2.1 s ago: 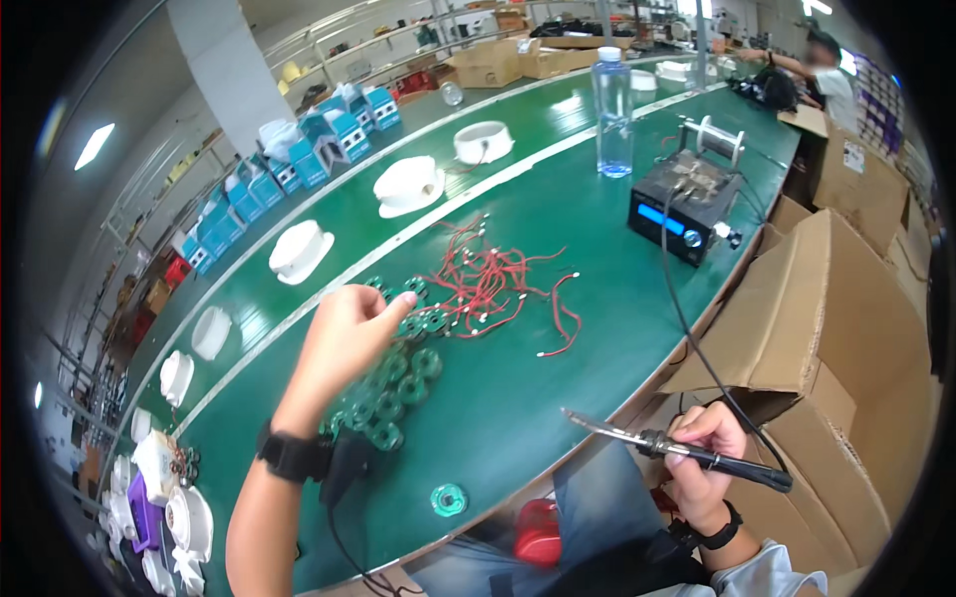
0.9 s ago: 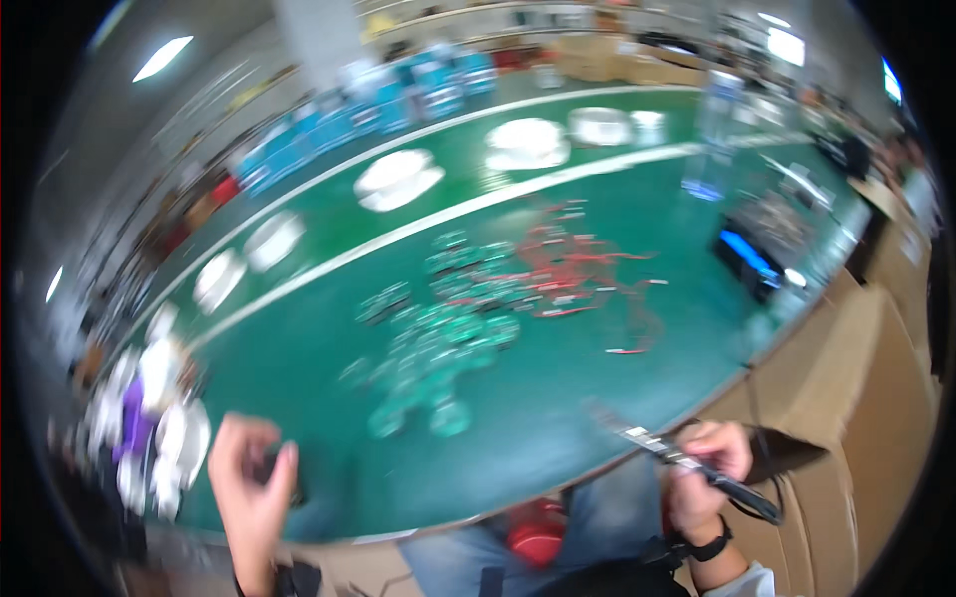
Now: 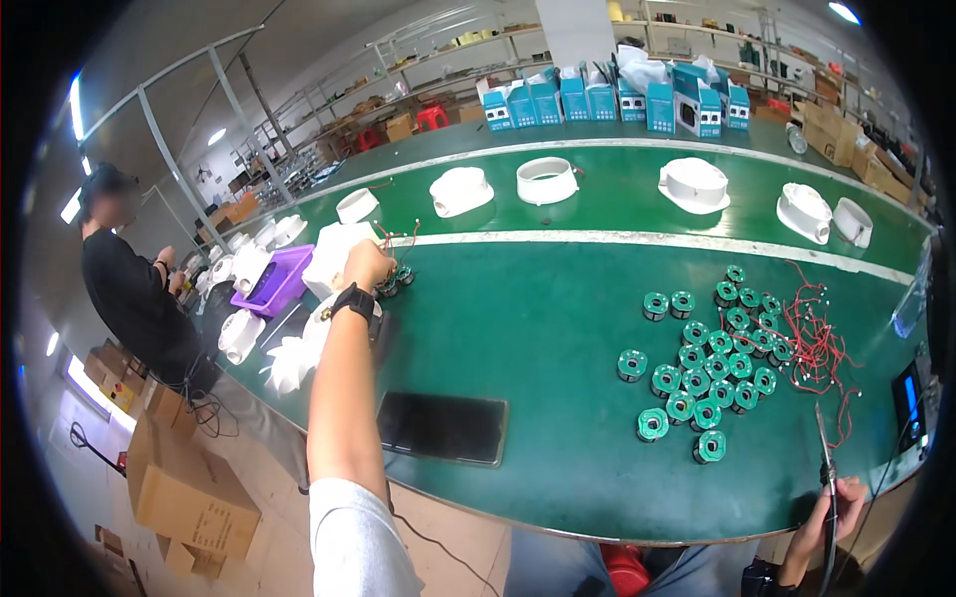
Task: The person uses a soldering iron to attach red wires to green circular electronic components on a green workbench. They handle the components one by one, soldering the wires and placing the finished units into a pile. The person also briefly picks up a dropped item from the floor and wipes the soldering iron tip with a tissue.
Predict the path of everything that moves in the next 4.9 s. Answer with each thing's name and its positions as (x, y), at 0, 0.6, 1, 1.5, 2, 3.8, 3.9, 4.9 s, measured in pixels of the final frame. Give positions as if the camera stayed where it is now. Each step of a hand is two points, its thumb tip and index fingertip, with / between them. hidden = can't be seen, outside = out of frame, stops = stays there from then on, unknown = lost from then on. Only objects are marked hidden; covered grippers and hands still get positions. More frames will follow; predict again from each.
soldering iron: (829, 485) (825, 489) (826, 493) (821, 535) (772, 546) (759, 551) (759, 551) (769, 560)
green circular coil component: (385, 285) (379, 275) (575, 349) (709, 501) stops
red wire with white connector: hidden (371, 240) (542, 284) (667, 485) (655, 491) (657, 506) (658, 506) (653, 512)
left hand: (390, 263)/(379, 261) (359, 247)/(356, 253) (534, 306)/(529, 305) (687, 496)/(681, 488) (666, 506)/(668, 493) (668, 519)/(671, 505) (668, 519)/(670, 505) (661, 520)/(654, 520)
right hand: (828, 491)/(836, 492) (825, 494)/(832, 494) (827, 490)/(835, 493) (829, 541)/(838, 540) (779, 556)/(797, 545) (762, 557)/(780, 548) (762, 556)/(780, 548) (764, 564)/(792, 559)

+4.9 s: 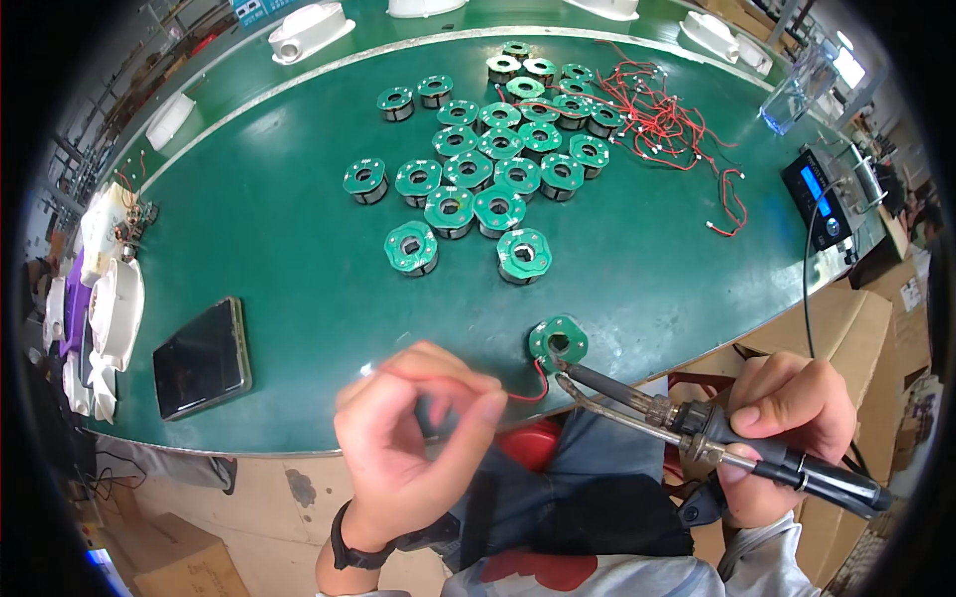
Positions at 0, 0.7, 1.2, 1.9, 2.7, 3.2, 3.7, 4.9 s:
soldering iron: (708, 430) (807, 346) (697, 319) (679, 321) (767, 356) (741, 425) (730, 429) (866, 372)
green circular coil component: (557, 343) (557, 343) (557, 343) (616, 347) stops
red wire with white connector: (471, 388) (499, 290) (555, 287) (524, 348) (512, 370) (517, 381) hidden (477, 329)
left hand: (491, 396)/(474, 402) (569, 380)/(553, 308) (601, 380)/(600, 326) (566, 375)/(549, 366) (498, 376)/(496, 378) (502, 385)/(501, 383) unknown
right hand: (702, 439)/(750, 423) (829, 385)/(849, 347) (665, 353)/(727, 325) (672, 371)/(711, 339) (776, 396)/(812, 367) (735, 456)/(785, 429) (726, 455)/(772, 433) (877, 412)/(888, 396)

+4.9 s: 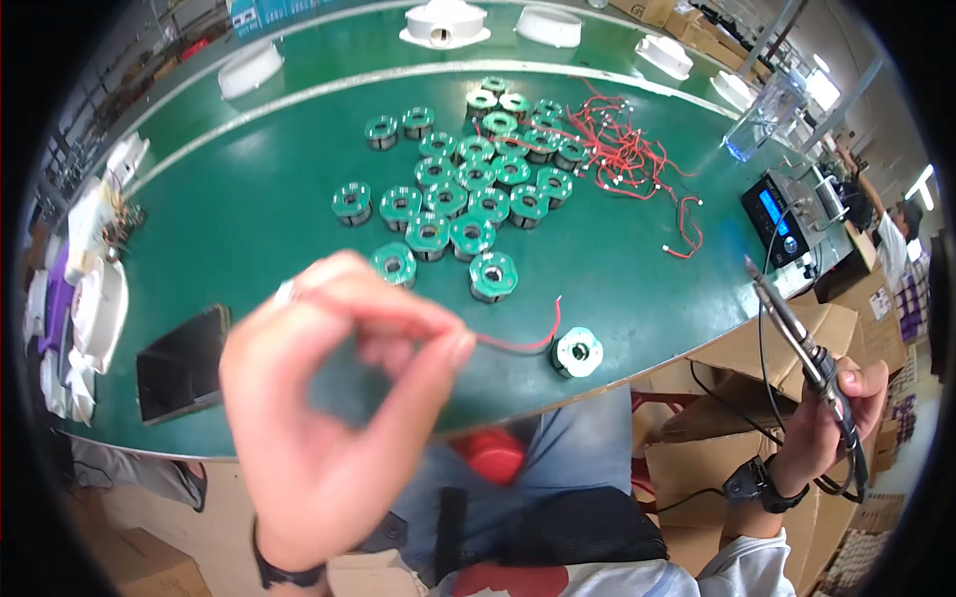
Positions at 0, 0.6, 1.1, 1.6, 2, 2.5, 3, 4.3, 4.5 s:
soldering iron: (819, 367) (778, 427) (769, 390) (758, 395) (742, 384) (742, 381) (733, 351) (722, 366) (732, 375)
green circular coil component: (577, 352) (577, 352) (577, 352) (571, 356) (314, 225) (368, 160) stops
green circular coil component: hidden hidden hidden hidden hidden hidden hidden (303, 241) (561, 350)
red and black wire with white connector: hidden hidden hidden hidden hidden hidden hidden (259, 215) (495, 375)
left hand: (449, 338)/(430, 337) (627, 145)/(568, 122) (498, 423)/(486, 376) (549, 381)/(542, 354) (323, 256)/(295, 231) (361, 177)/(319, 158) (118, 218)/(109, 221) (271, 205)/(273, 193) (483, 340)/(519, 316)
right hand: (832, 401)/(846, 387) (777, 428)/(795, 425) (777, 404)/(787, 399) (765, 409)/(777, 405) (753, 403)/(764, 393) (750, 400)/(762, 389) (746, 368)/(752, 358) (734, 379)/(745, 366) (730, 384)/(746, 364)

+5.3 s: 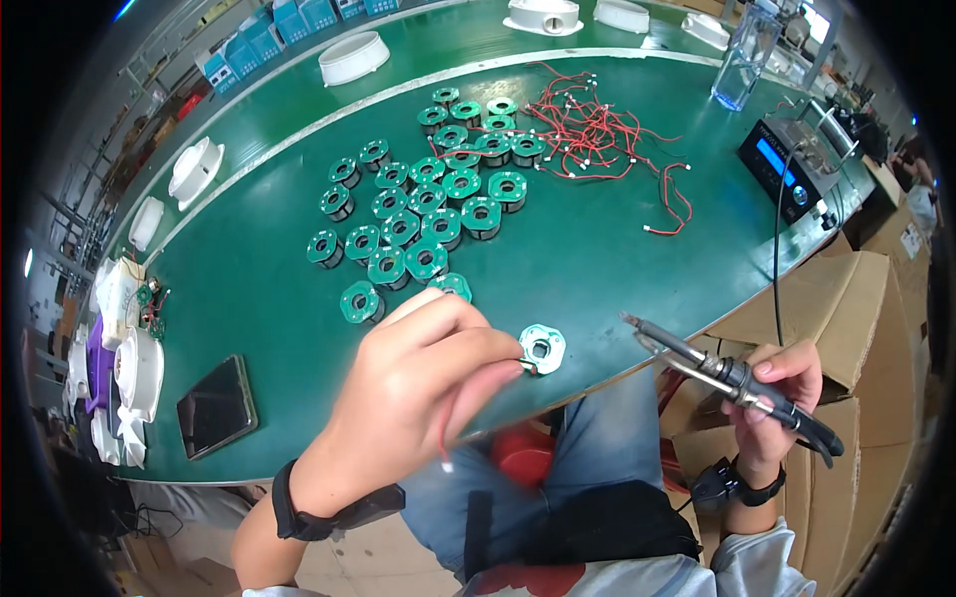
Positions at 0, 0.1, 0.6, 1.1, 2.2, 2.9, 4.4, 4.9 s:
soldering iron: (735, 381) (753, 351) (630, 313) (615, 333) (633, 340) (679, 425) (757, 409) (664, 435)
green circular coil component: (541, 349) (539, 353) (554, 355) (567, 360) (531, 366) stops
red and black wire with white connector: (460, 388) (459, 388) (468, 377) (468, 395) (449, 380) (448, 392) (426, 372) (427, 367)
left hand: (503, 365)/(508, 347) (504, 366)/(510, 353) (514, 362)/(521, 359) (510, 366)/(518, 363) (429, 389)/(428, 390) (430, 397)/(426, 400) (405, 376)/(403, 383) (407, 375)/(404, 383)
right hand: (749, 400)/(768, 366) (761, 380)/(777, 349) (620, 336)/(651, 310) (608, 349)/(637, 334) (627, 371)/(665, 342) (678, 446)/(718, 418) (765, 443)/(787, 406) (663, 450)/(689, 430)

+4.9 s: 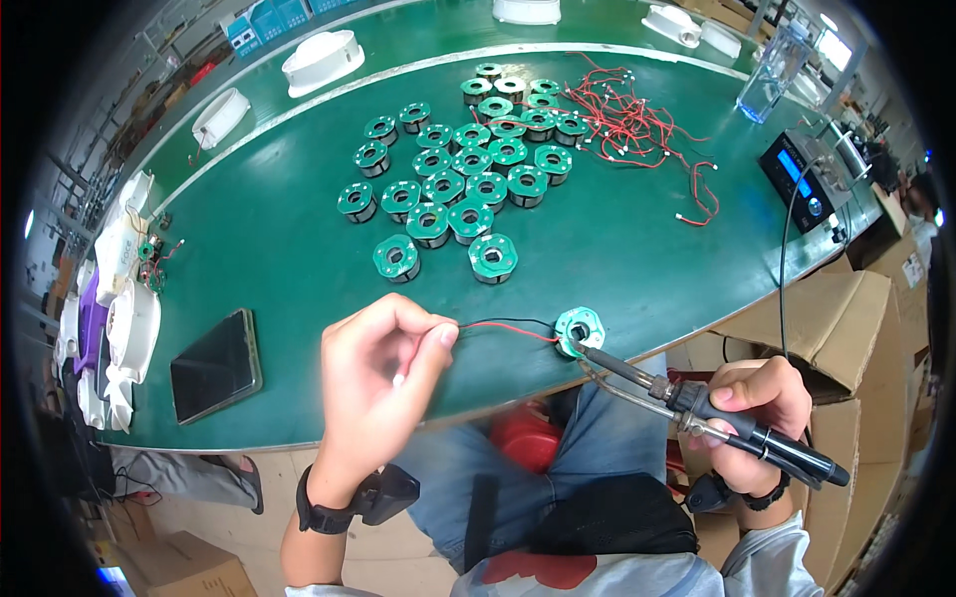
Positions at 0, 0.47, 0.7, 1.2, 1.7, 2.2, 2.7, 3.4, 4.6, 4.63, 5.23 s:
soldering iron: (699, 406) (698, 397) (697, 396) (699, 399) (840, 355) (823, 336) (805, 337) (798, 335) (790, 299) (785, 295) (766, 296)
red and black wire with white connector: (466, 325) (470, 326) (473, 327) (474, 327) (477, 243) hidden hidden hidden hidden hidden hidden
red wire with white connector: hidden hidden hidden hidden hidden hidden hidden hidden (146, 259) (141, 276) (178, 267)
right hand: (697, 422)/(724, 401) (698, 427)/(724, 392) (700, 428)/(725, 392) (708, 422)/(738, 388) (864, 372)/(861, 363) (845, 343)/(839, 336) (828, 323)/(819, 329) (820, 328)/(809, 325) (810, 313)/(797, 275) (808, 310)/(794, 268) (794, 304)/(783, 282)

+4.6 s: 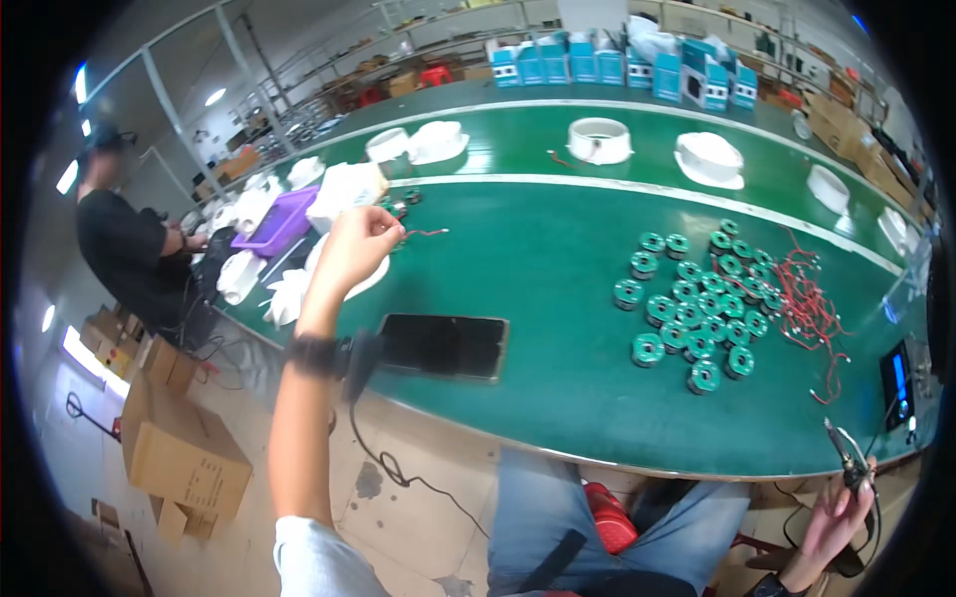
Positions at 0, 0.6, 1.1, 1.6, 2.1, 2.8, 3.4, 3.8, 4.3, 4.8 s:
soldering iron: (854, 469) (842, 465) (838, 474) (841, 489) (819, 485) (813, 502) (803, 496) (771, 484) (799, 473) (770, 440)
green circular coil component: hidden hidden (496, 271) (709, 413) (675, 419) (697, 420) (697, 420) (697, 420) (697, 420) (726, 439)
red wire with white connector: (411, 234) (423, 243) (459, 234) (701, 366) (630, 407) (662, 435) (645, 418) (650, 411) (671, 423) (693, 467)
left hand: (398, 231)/(393, 235) (411, 242)/(417, 241) (463, 220)/(458, 227) (709, 371)/(702, 379) (624, 398)/(621, 405) (671, 445)/(661, 445) (646, 412)/(642, 411) (652, 405)/(641, 410) (685, 456)/(690, 405) (710, 456)/(720, 429)
right hand: (864, 484)/(868, 450) (857, 475)/(857, 458) (854, 480)/(849, 480) (857, 492)/(853, 487) (838, 488)/(836, 481) (811, 495)/(821, 492) (802, 492)/(811, 489) (778, 489)/(792, 483) (811, 482)/(822, 477) (750, 457)/(783, 446)

